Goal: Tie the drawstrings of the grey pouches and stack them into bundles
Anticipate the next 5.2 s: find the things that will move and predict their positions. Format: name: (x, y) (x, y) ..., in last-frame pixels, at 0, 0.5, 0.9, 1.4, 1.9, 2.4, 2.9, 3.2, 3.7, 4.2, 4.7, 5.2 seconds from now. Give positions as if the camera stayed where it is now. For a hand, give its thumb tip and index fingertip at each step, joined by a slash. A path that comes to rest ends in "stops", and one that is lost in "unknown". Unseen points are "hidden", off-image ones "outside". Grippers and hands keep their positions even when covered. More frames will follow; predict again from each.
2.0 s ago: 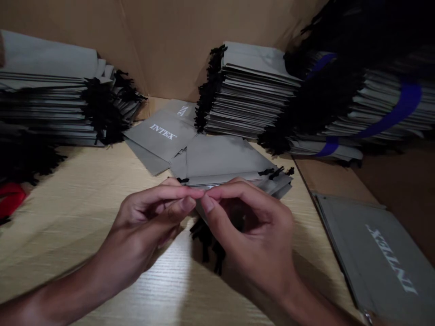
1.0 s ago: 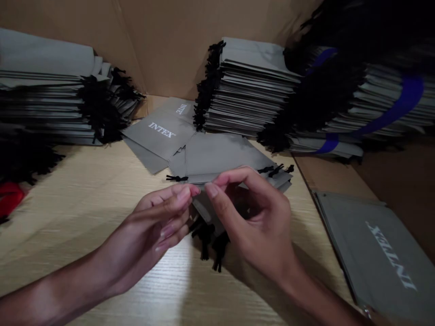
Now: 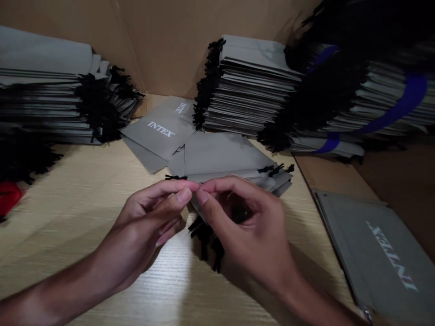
left hand: (198, 192)/(195, 194) (199, 195)/(197, 195) (195, 188)/(190, 196) (199, 192)/(193, 190) (198, 196)/(196, 191) (197, 192)/(196, 192) (197, 193)/(194, 188) (197, 195)/(194, 190) (202, 197)/(197, 193) (198, 189)/(196, 200) (198, 191)/(194, 204) (199, 194)/(192, 208)

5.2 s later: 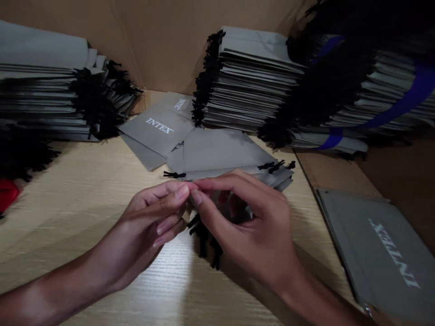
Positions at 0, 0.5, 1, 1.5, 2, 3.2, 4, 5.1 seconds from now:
small metal needle: (191, 184) (192, 183) (190, 183) (190, 183) (192, 184) (209, 173) (201, 200) (197, 202)
left hand: (196, 191)/(189, 205) (195, 189)/(191, 200) (197, 193)/(192, 203) (194, 191)/(190, 199) (197, 194)/(192, 202) (177, 156)/(156, 196) (206, 224)/(200, 200) (188, 204)/(182, 209)
right hand: (196, 192)/(191, 190) (199, 193)/(191, 191) (196, 192)/(192, 190) (200, 194)/(191, 192) (195, 194)/(192, 190) (217, 175)/(216, 180) (202, 205)/(195, 204) (205, 203)/(204, 212)

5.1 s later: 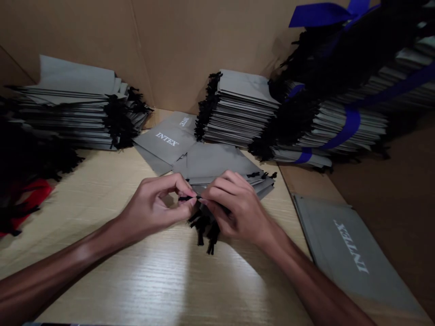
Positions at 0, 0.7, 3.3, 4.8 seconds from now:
left hand: (193, 200)/(189, 202) (194, 199)/(196, 199) (192, 185)/(188, 205) (192, 176)/(172, 194)
right hand: (206, 199)/(205, 207) (197, 198)/(203, 201) (204, 205)/(198, 216) (206, 197)/(211, 213)

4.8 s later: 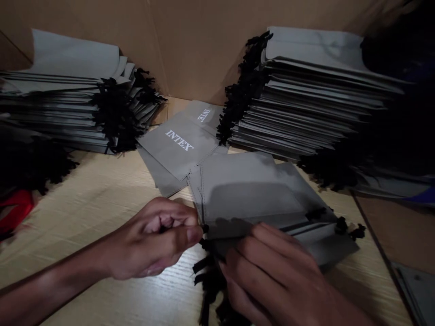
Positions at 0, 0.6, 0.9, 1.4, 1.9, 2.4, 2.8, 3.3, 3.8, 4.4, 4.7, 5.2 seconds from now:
grey drawstring pouch: hidden hidden hidden hidden (267, 268) (267, 260) (273, 271) (266, 262) (259, 251) (259, 250) (265, 247) (271, 266)
left hand: (209, 227)/(172, 250) (213, 256)/(186, 265) (197, 249)/(188, 210) (191, 219)/(175, 187) (197, 223)/(181, 190) (211, 229)/(197, 205) (220, 289)/(216, 271) (223, 290)/(247, 312) (239, 295)/(228, 267) (243, 315)/(229, 267) (245, 312)/(230, 258) (245, 307)/(224, 246)
right hand: (231, 266)/(239, 297) (223, 267)/(236, 278) (281, 259)/(262, 266) (330, 247)/(293, 254) outside (260, 306)/(250, 303) (261, 307)/(249, 292) (241, 284)/(239, 273) (233, 274)/(236, 259) (249, 267)/(248, 274) (252, 274)/(239, 271) outside/(253, 309)

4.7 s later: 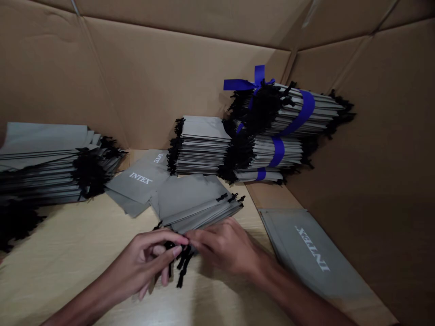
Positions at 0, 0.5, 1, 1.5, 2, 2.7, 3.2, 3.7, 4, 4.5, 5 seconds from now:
left hand: (184, 244)/(186, 243) (180, 236)/(182, 237) (181, 235)/(182, 236) (182, 236)/(183, 234) (186, 238)/(182, 240) (186, 241)/(179, 244) (186, 246)/(176, 243) (179, 247)/(181, 253) (174, 250)/(175, 265) (172, 266)/(169, 279) (179, 256)/(177, 256)
right hand: (196, 241)/(190, 244) (189, 239)/(185, 239) (186, 242)/(185, 238) (187, 240)/(186, 239) (185, 243)/(184, 241) (188, 248)/(182, 244) (187, 248)/(182, 245) (189, 246)/(182, 245) (188, 250)/(180, 252) (185, 258)/(174, 257) (187, 252)/(180, 253)

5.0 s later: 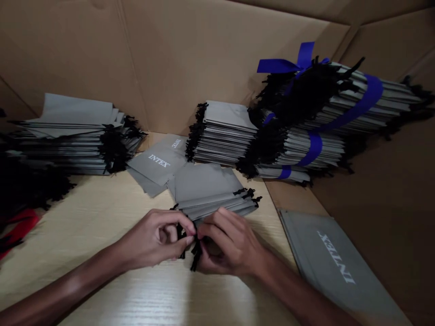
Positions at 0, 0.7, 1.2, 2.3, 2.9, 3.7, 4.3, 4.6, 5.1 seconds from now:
grey drawstring pouch: (211, 214) (211, 214) (214, 217) (214, 217) (214, 223) (213, 224) (212, 217) stops
left hand: (194, 240)/(192, 239) (181, 256)/(184, 252) (181, 263)/(184, 256) (191, 256)/(186, 248) (178, 273)/(173, 265) (178, 277)/(181, 264) (200, 255)/(192, 239) (194, 241)/(195, 234) (186, 228)/(188, 228)
right hand: (203, 238)/(197, 237) (197, 249)/(191, 247) (197, 252)/(190, 250) (202, 254)/(194, 250) (194, 267)/(191, 262) (199, 264)/(189, 265) (194, 247)/(193, 243) (197, 241)/(198, 230) (195, 231)/(195, 229)

